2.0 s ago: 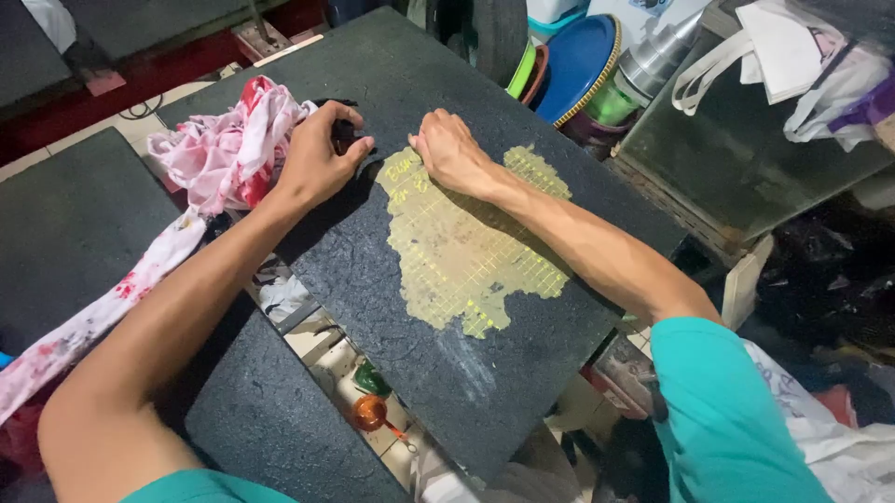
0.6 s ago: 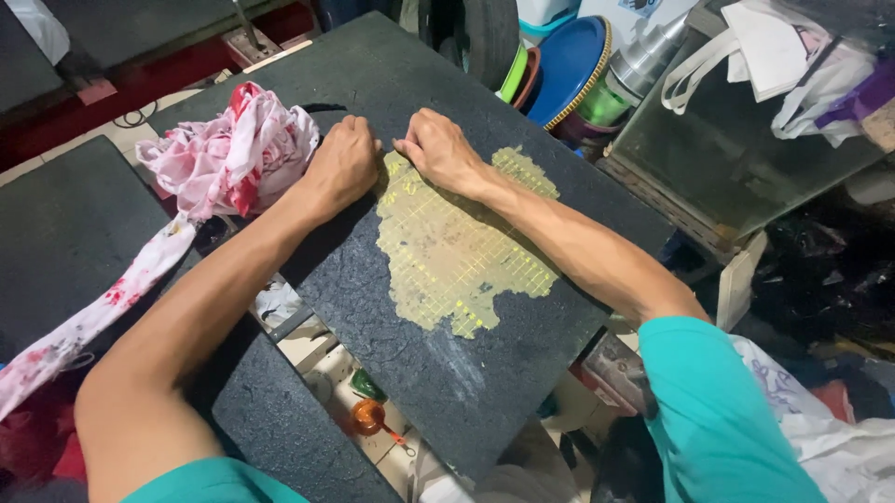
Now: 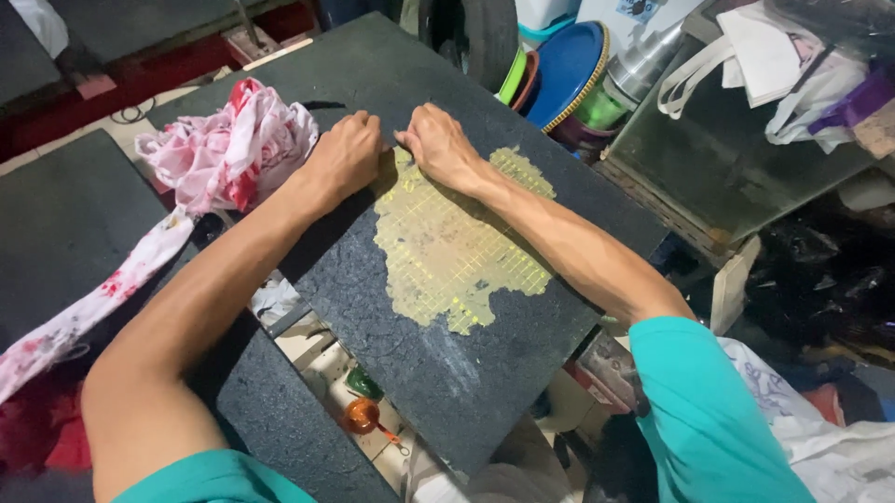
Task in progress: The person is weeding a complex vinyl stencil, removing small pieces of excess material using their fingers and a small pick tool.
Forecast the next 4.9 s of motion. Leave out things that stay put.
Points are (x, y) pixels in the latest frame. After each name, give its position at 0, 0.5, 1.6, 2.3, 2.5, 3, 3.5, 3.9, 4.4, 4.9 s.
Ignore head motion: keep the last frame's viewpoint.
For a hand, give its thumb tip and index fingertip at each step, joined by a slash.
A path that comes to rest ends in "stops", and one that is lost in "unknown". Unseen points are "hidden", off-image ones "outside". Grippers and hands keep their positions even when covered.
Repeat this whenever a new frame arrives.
left hand: (378, 148)/(370, 139) (377, 134)/(364, 144) (371, 142)/(368, 130) (379, 121)/(370, 121) (393, 149)/(375, 137) (383, 135)/(363, 127) (380, 130)/(367, 128) (387, 118)/(374, 120) (380, 128)/(371, 132) (364, 88)/(359, 102)
right hand: (399, 138)/(415, 142) (385, 140)/(397, 115) (396, 117)/(393, 124) (392, 134)/(397, 137) (396, 128)/(400, 133) (388, 123)/(394, 133) (385, 149)/(383, 137) (410, 72)/(408, 77) (389, 145)/(383, 116) (380, 137)/(379, 135)

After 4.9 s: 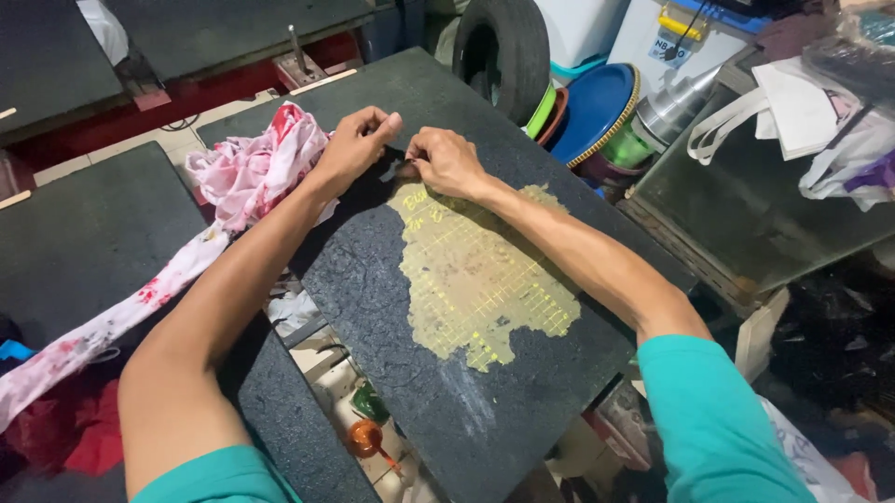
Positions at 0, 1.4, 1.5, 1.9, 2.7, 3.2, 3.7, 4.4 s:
wad of black peeled material: hidden (311, 103) (319, 108) (416, 142) (454, 174) (466, 182) (458, 163) (465, 167)
left hand: (402, 119)/(395, 131) (325, 86)/(321, 101) (334, 92)/(335, 104) (433, 145)/(440, 128) (465, 180)/(475, 168) (469, 170)/(478, 162) (453, 154)/(468, 143) (463, 168)/(469, 146)
right hand: (411, 164)/(410, 162) (399, 172)/(393, 177) (421, 133)/(397, 123) (456, 137)/(455, 117) (454, 189)/(483, 123) (463, 184)/(472, 170) (465, 172)/(471, 173) (471, 157)/(470, 147)

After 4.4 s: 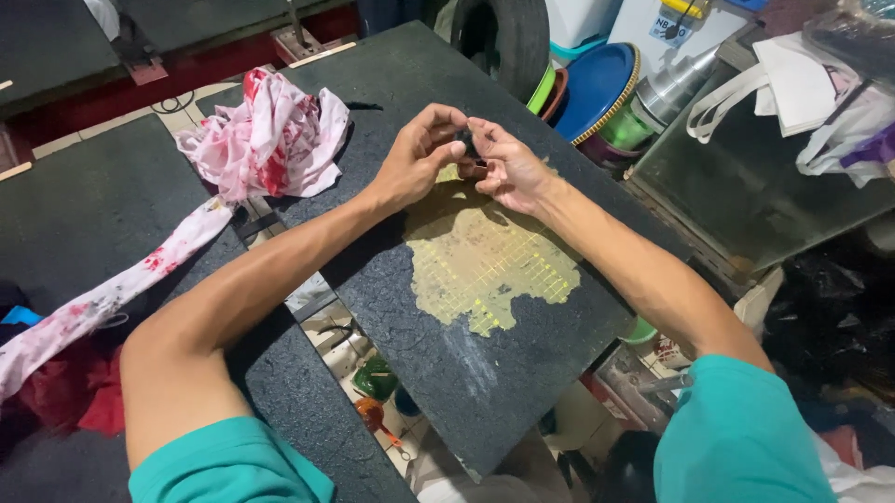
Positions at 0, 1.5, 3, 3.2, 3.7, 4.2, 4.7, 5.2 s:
pink-stained white rag: (263, 138) (263, 138) (271, 149) (202, 156) (119, 243) stops
left hand: (464, 140)/(469, 119) (455, 131)/(443, 113) (306, 126)/(306, 107) (223, 124)/(206, 95) (247, 165)/(267, 124) (381, 173)/(397, 165) (420, 191)/(410, 197) (403, 199)/(421, 184)
right hand: (471, 130)/(470, 122) (449, 163)/(442, 122) (495, 105)/(490, 99) (453, 142)/(450, 146) (406, 198)/(396, 196) (394, 191)/(401, 190) (461, 102)/(463, 113) (467, 115)/(462, 129)

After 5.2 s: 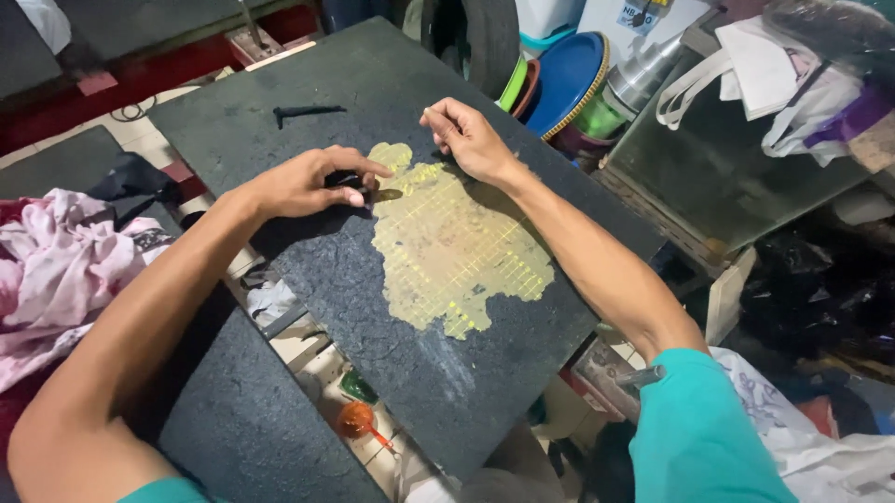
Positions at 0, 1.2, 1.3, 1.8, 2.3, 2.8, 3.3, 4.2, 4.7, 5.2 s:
left hand: (367, 203)/(385, 186) (371, 201)/(369, 210) (369, 213)/(394, 177) (374, 209)/(379, 205) (374, 213)/(366, 213) (383, 212)/(371, 214) (372, 208)/(372, 215) (385, 217)/(370, 217) (379, 222)/(380, 220) (369, 226)/(376, 219)
right hand: (428, 112)/(425, 127) (436, 113)/(434, 129) (437, 112)/(435, 129) (436, 113)/(432, 130) (418, 146)/(414, 146) (405, 154)/(408, 157) stops

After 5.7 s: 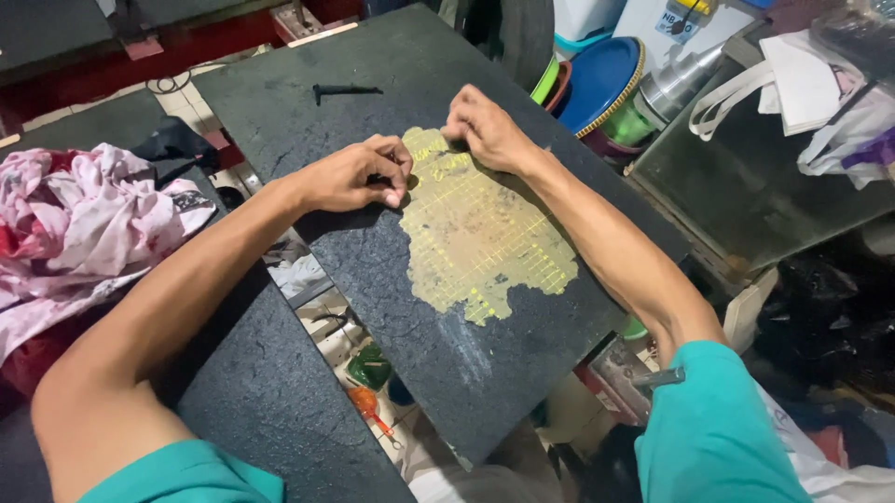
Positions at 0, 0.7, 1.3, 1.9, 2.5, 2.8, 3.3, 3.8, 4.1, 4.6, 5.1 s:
left hand: (402, 202)/(398, 203) (405, 199)/(403, 200) (395, 213)/(412, 182) (402, 204)/(401, 198) (391, 190)/(410, 165) (408, 182)/(410, 179) (419, 186)/(384, 164) (416, 186)/(385, 177) (398, 181)/(384, 180) (403, 174)/(382, 186) (388, 192)/(378, 206)
right hand: (458, 123)/(460, 135) (441, 138)/(448, 138) (439, 139)/(456, 136) (446, 133)/(460, 143) (440, 139)/(453, 142) (444, 136)/(459, 146) (451, 131)/(461, 144) (442, 142)/(464, 135) (444, 134)/(457, 143) (449, 132)/(464, 145) (452, 124)/(475, 140)

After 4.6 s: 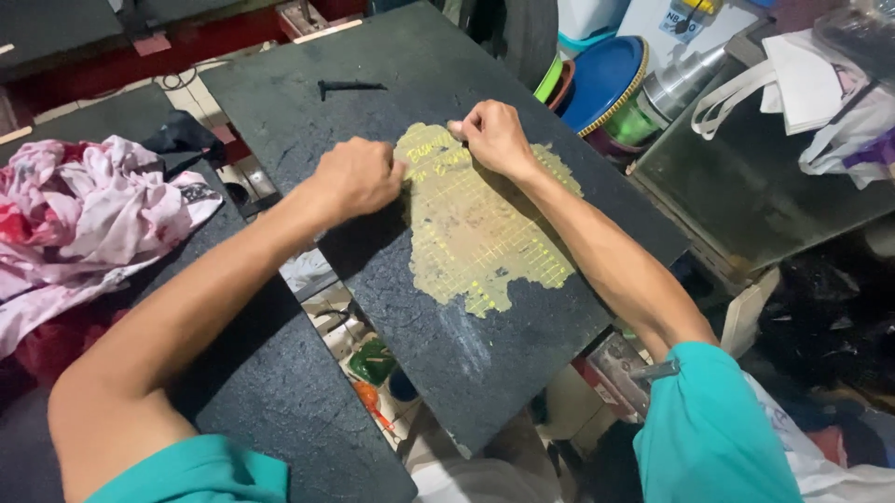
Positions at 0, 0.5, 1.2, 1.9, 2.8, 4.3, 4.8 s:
left hand: (405, 170)/(384, 181) (390, 187)/(380, 201) (409, 132)/(370, 159) (466, 134)/(465, 111) (458, 117)/(465, 103) (458, 125)/(466, 116) (466, 130)/(466, 115)
right hand: (451, 128)/(466, 141) (454, 121)/(476, 137) (460, 118)/(479, 136) (478, 86)/(469, 112) (471, 122)/(459, 127) (489, 131)/(463, 111) (491, 131)/(466, 131)

